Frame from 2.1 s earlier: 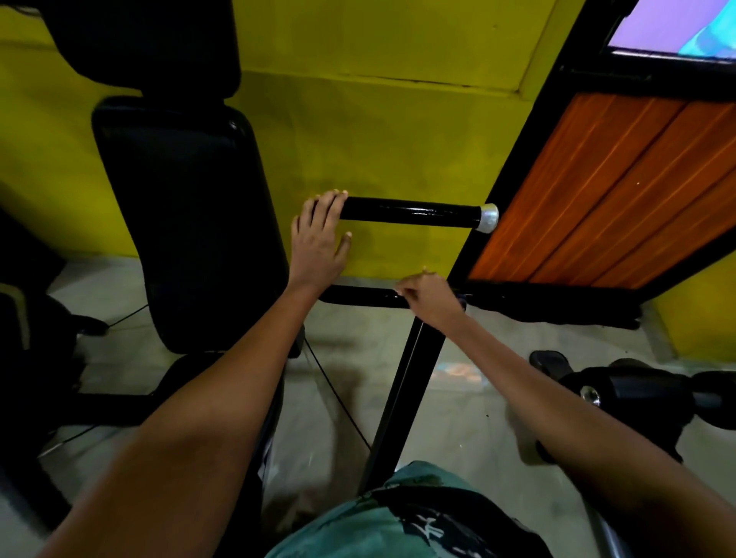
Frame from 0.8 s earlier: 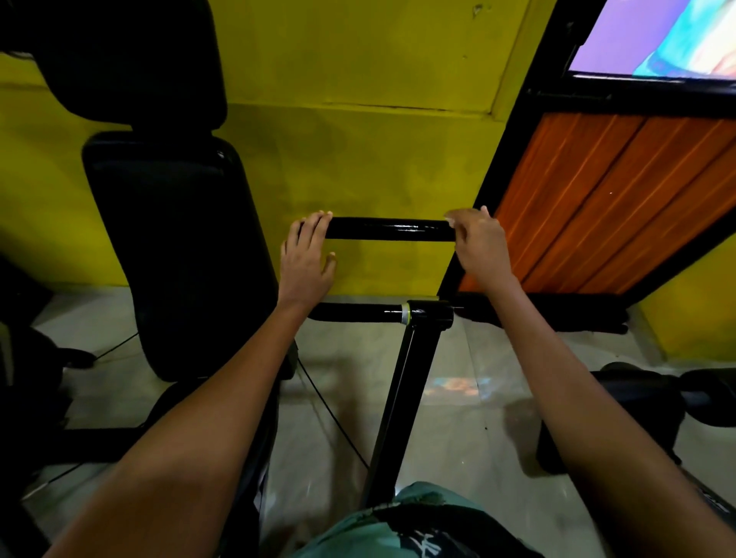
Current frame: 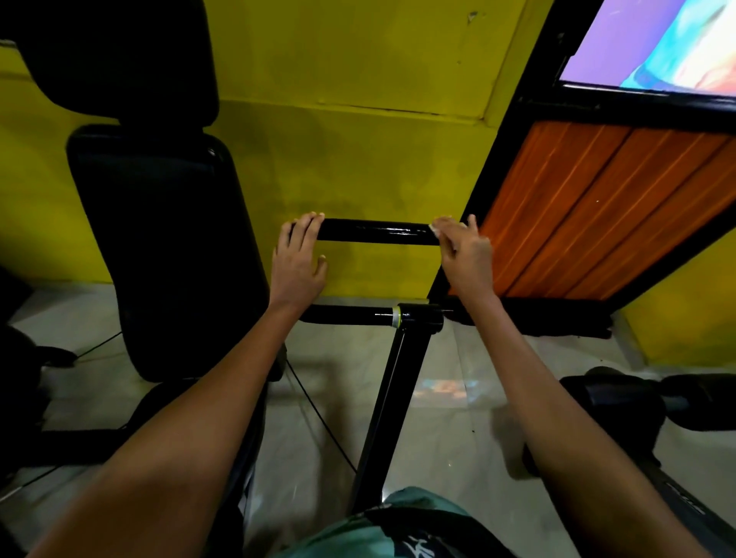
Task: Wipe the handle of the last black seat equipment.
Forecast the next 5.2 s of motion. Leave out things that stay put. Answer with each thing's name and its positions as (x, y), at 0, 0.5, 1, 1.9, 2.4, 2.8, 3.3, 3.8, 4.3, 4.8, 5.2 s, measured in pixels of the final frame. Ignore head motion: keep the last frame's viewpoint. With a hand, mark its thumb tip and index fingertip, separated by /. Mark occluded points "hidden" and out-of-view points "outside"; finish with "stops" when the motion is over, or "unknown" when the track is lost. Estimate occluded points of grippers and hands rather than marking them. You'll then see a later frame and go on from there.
white wet wipe: (435, 230) (421, 233) (408, 229) (412, 230) (384, 229) (304, 233) (293, 235) (293, 235) (296, 302) (292, 264) (330, 227)
left hand: (318, 261)/(316, 217) (319, 263)/(317, 216) (320, 263)/(317, 215) (336, 273)/(311, 222) (361, 305)/(331, 297) (354, 308)/(331, 298) (360, 307)/(333, 301) (353, 298)/(329, 299) (367, 302)/(347, 302) (372, 297)/(352, 306) (391, 303)/(376, 301)
right hand: (441, 234)/(435, 223) (430, 238)/(422, 230) (420, 239)/(409, 229) (423, 236)/(410, 227) (395, 232)/(380, 221) (314, 227)/(291, 225) (299, 230)/(283, 227) (296, 234)/(278, 232) (302, 305)/(286, 309) (292, 263)/(283, 270) (337, 222)/(321, 224)

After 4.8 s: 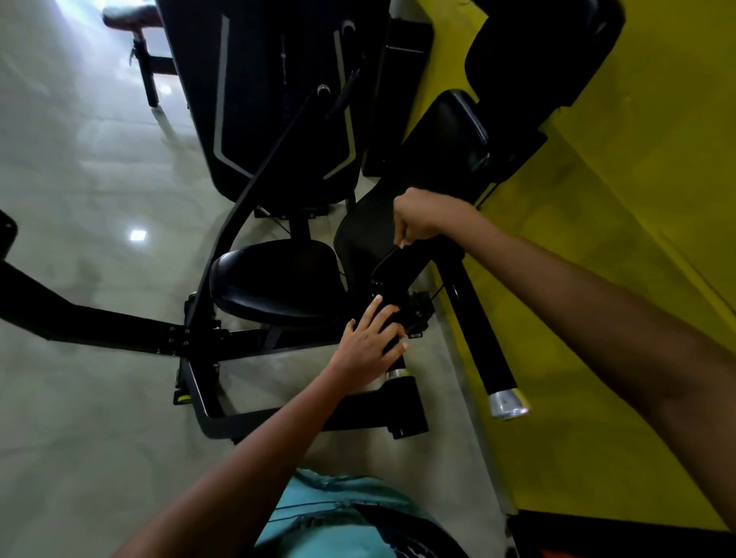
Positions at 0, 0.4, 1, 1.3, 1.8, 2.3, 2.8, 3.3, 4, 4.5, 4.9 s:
white wet wipe: (401, 245) (443, 251) (455, 278) (469, 312) (420, 383) (387, 329) (384, 292) (387, 324) (416, 403) (358, 349) (256, 322)
left hand: (407, 342)/(400, 333) (412, 371)/(413, 357) (420, 395)/(416, 370) (418, 398)/(414, 369) (405, 408)/(394, 355) (362, 323)/(358, 284) (380, 284)/(397, 242) (394, 289)/(400, 248) (391, 317)/(391, 292) (330, 335)/(322, 314) (220, 338)/(215, 333)
right hand: (400, 243)/(393, 240) (450, 253)/(442, 242) (465, 283)/(456, 272) (482, 316)/(469, 306) (427, 400)/(418, 382) (392, 332)/(389, 320) (388, 302)/(376, 297) (392, 332)/(381, 331) (425, 417)/(414, 398) (361, 350)/(356, 338) (250, 323)/(260, 330)

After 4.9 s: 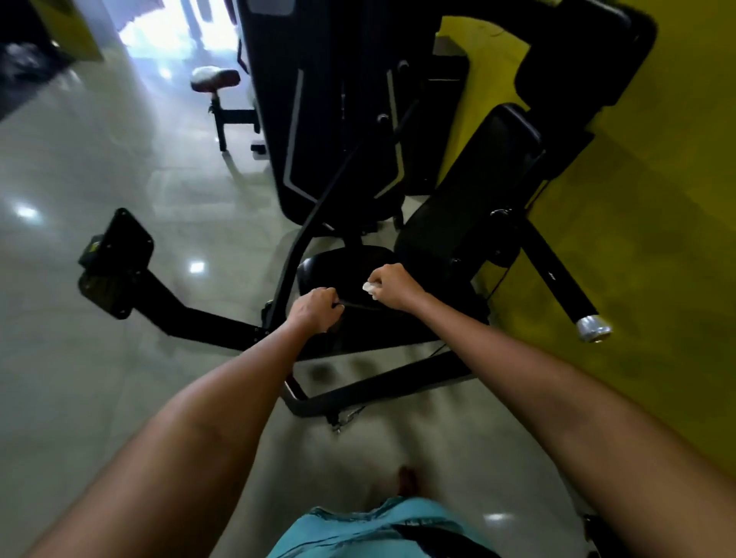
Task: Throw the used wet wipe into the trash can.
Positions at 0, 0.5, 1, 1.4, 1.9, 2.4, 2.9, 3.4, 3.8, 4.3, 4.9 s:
white wet wipe: (370, 288) (216, 298) outside outside outside outside hidden hidden hidden hidden hidden
left hand: (341, 302)/(334, 301) (177, 332)/(172, 336) outside outside outside unknown
right hand: (366, 287)/(373, 295) (222, 295)/(213, 294) outside outside outside outside unknown

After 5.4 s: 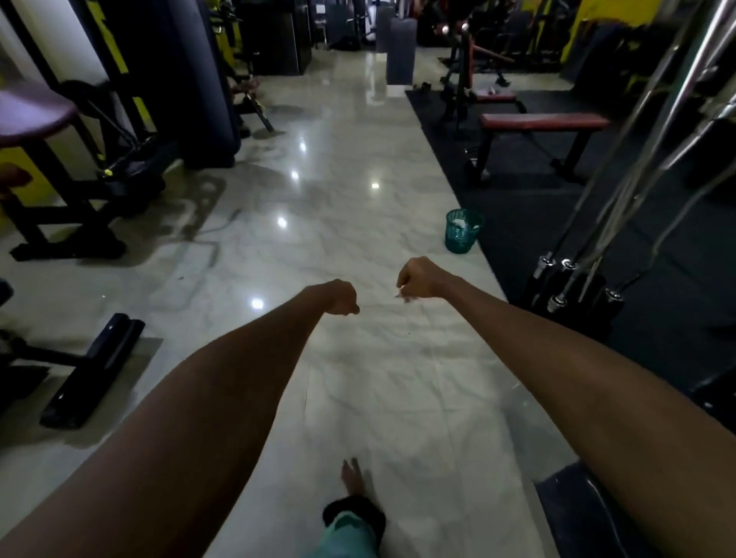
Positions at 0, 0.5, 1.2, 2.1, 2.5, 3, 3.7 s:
white wet wipe: (405, 296) (389, 208) (394, 147) (453, 129) (474, 131) (480, 145) (481, 160)
left hand: (355, 308)/(349, 310) (365, 208)/(361, 211) (375, 144)/(372, 147) (434, 118)/(433, 122) (465, 122)/(463, 126) (477, 135)/(476, 139) (474, 144)/(471, 143)
right hand: (400, 297)/(402, 290) (387, 209)/(389, 208) (394, 146)/(395, 147) (452, 126)/(454, 130) (474, 128)/(475, 134) (481, 144)/(480, 148) (481, 158)/(481, 163)

